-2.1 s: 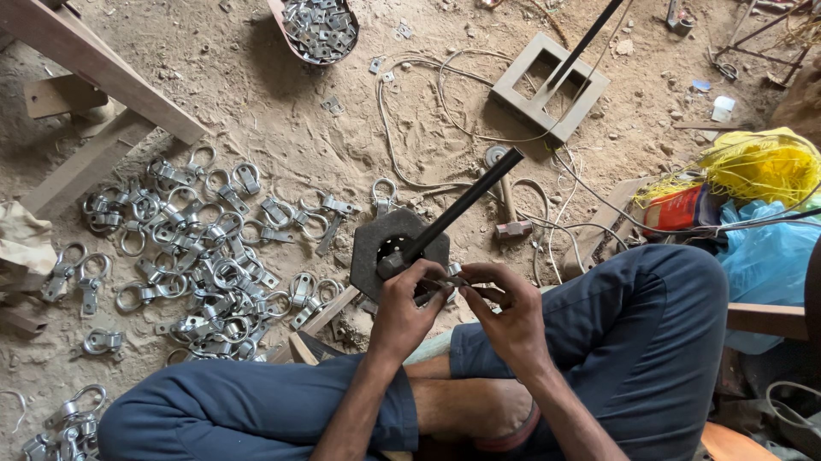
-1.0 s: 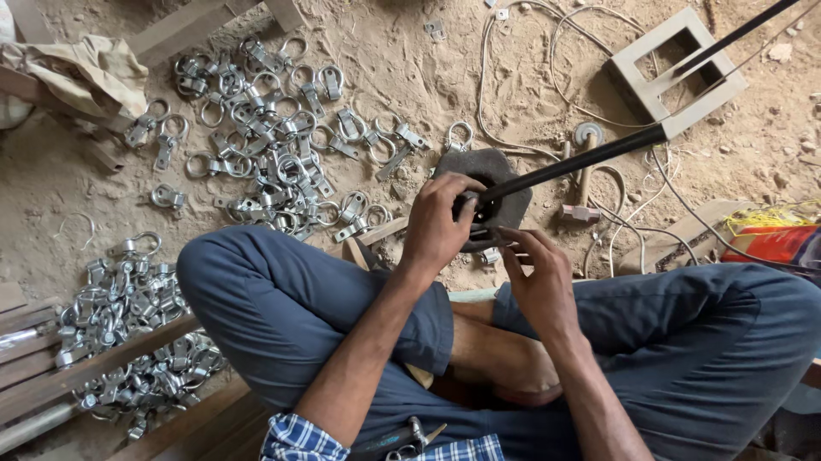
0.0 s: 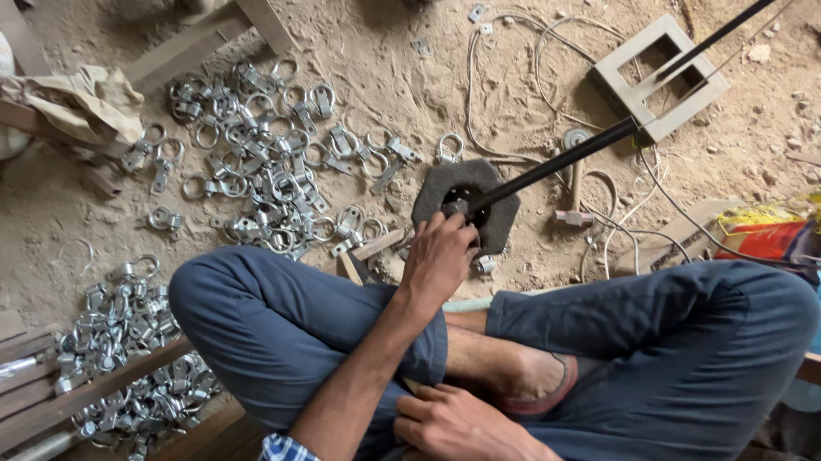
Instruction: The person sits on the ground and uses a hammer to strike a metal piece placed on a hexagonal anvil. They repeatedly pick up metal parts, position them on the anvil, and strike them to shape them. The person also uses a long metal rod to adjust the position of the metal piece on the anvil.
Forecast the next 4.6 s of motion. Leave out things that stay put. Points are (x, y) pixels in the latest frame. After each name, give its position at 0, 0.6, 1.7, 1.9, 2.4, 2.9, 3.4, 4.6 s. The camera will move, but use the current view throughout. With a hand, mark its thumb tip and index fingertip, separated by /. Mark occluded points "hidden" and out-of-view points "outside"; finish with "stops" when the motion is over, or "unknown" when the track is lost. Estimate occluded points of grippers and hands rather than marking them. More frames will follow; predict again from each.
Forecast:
black-handled hammer: (539, 172) (539, 172) (531, 191) (536, 217) (541, 218) (617, 295) (616, 286) (618, 282)
blue steel punch: hidden (499, 380) (439, 195) (437, 200) (432, 193) (459, 210) stops
left hand: (473, 252)/(471, 240) (473, 226)/(475, 220) (423, 189)/(429, 180) (423, 198)/(426, 185) (422, 193)/(425, 185) (481, 230)/(472, 212) stops
right hand: (414, 457)/(415, 434) (490, 407)/(478, 380) (507, 203)/(532, 173) (507, 218)/(535, 219) (524, 211)/(545, 228) (632, 295)/(593, 308) (636, 280)/(594, 295) (642, 276)/(595, 292)

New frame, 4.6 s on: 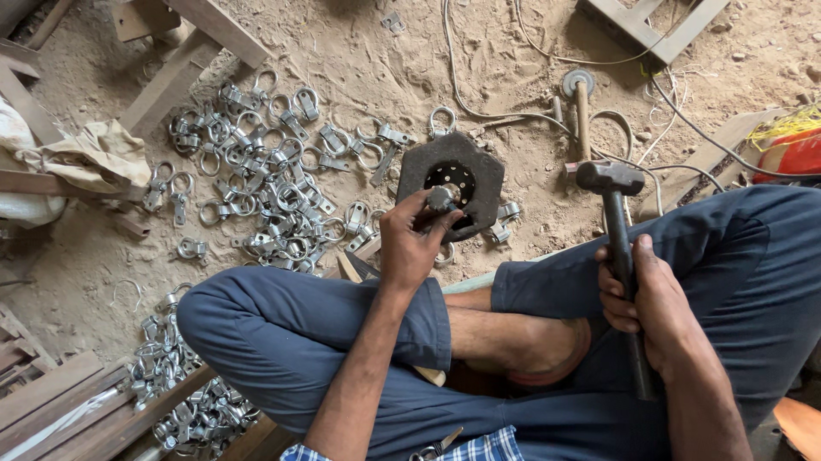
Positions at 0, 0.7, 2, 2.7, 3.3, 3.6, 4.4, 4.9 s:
black-handled hammer: (620, 246) (620, 243) (505, 252) (504, 269) (552, 253) (524, 267) (544, 272) (593, 272)
blue steel punch: (439, 201) (433, 205) (447, 222) (446, 228) (465, 221) (464, 222) (450, 236) (451, 235)
left hand: (460, 216)/(452, 197) (455, 216)/(447, 203) (463, 229)/(454, 205) (469, 233)/(453, 207) (475, 240)/(462, 215) (476, 240)/(460, 216) (465, 247)/(465, 208) (429, 204)/(444, 229)
right hand: (644, 235)/(597, 260) (649, 233)/(598, 260) (530, 294)/(504, 233) (524, 299)/(504, 245) (560, 296)/(557, 244) (531, 309)/(512, 271) (544, 311)/(554, 253) (584, 294)/(601, 244)

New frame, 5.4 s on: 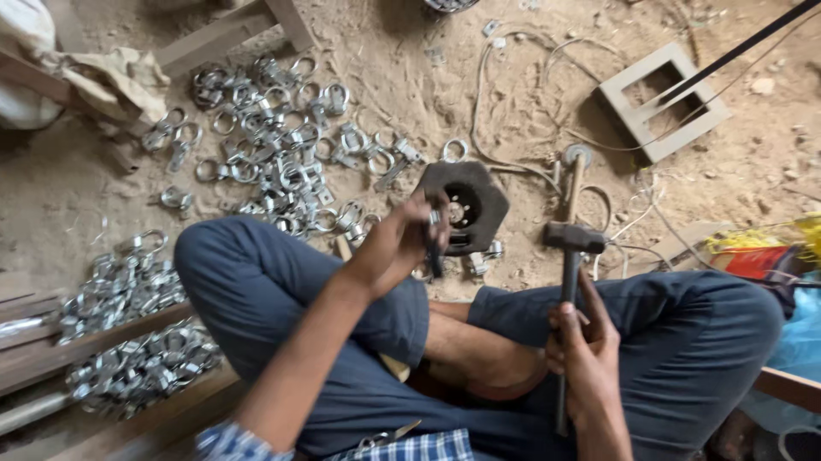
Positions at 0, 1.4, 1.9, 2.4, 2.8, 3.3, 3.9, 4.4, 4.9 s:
black-handled hammer: (570, 295) (561, 288) (556, 286) (560, 286) (558, 286) (538, 278) (511, 244) (509, 243) (516, 244)
blue steel punch: (432, 243) (362, 422) stops
small metal bracket plate: hidden (455, 233) (447, 211) (459, 221) (454, 208) (453, 226) stops
left hand: (432, 206)/(447, 210) (462, 253)/(458, 233) (432, 200)/(440, 202) (461, 232)/(467, 218) (455, 234)/(463, 220) (458, 244)/(438, 187) (446, 241)/(432, 194) (450, 242)/(435, 194) (457, 248)/(434, 194)
right hand: (565, 305)/(584, 269) (554, 300)/(571, 266) (550, 297)/(567, 264) (552, 296)/(567, 267) (550, 294)/(568, 266) (531, 300)/(549, 255) (510, 280)/(511, 228) (506, 282)/(511, 230) (511, 278)/(517, 224)

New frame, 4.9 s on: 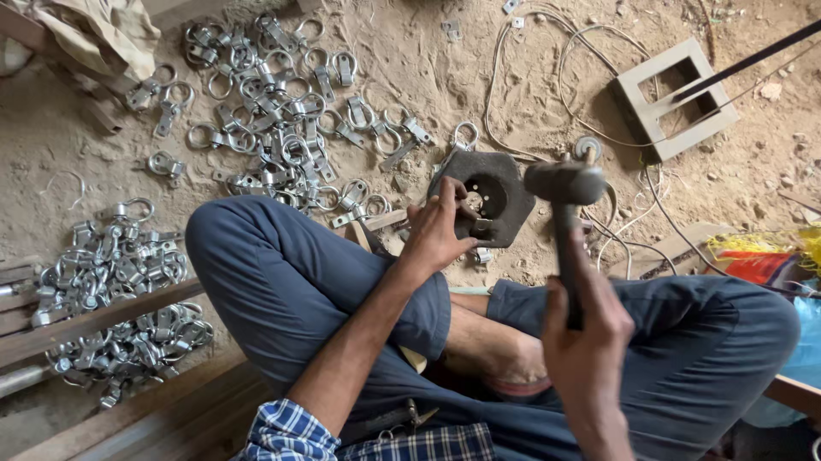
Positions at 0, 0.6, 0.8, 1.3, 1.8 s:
black-handled hammer: (567, 250) (525, 264) (558, 274) (584, 264) (536, 153)
small metal bracket plate: (477, 220) (468, 222) (471, 219) (480, 157) (484, 161)
left hand: (476, 243)/(458, 185) (479, 240)/(463, 191) (480, 231)/(479, 213) (482, 187)/(472, 153) (472, 193)/(477, 151)
right hand: (556, 284)/(572, 230) (527, 294)/(529, 250) (554, 306)/(564, 259) (580, 292)/(596, 246) (543, 172)/(534, 138)

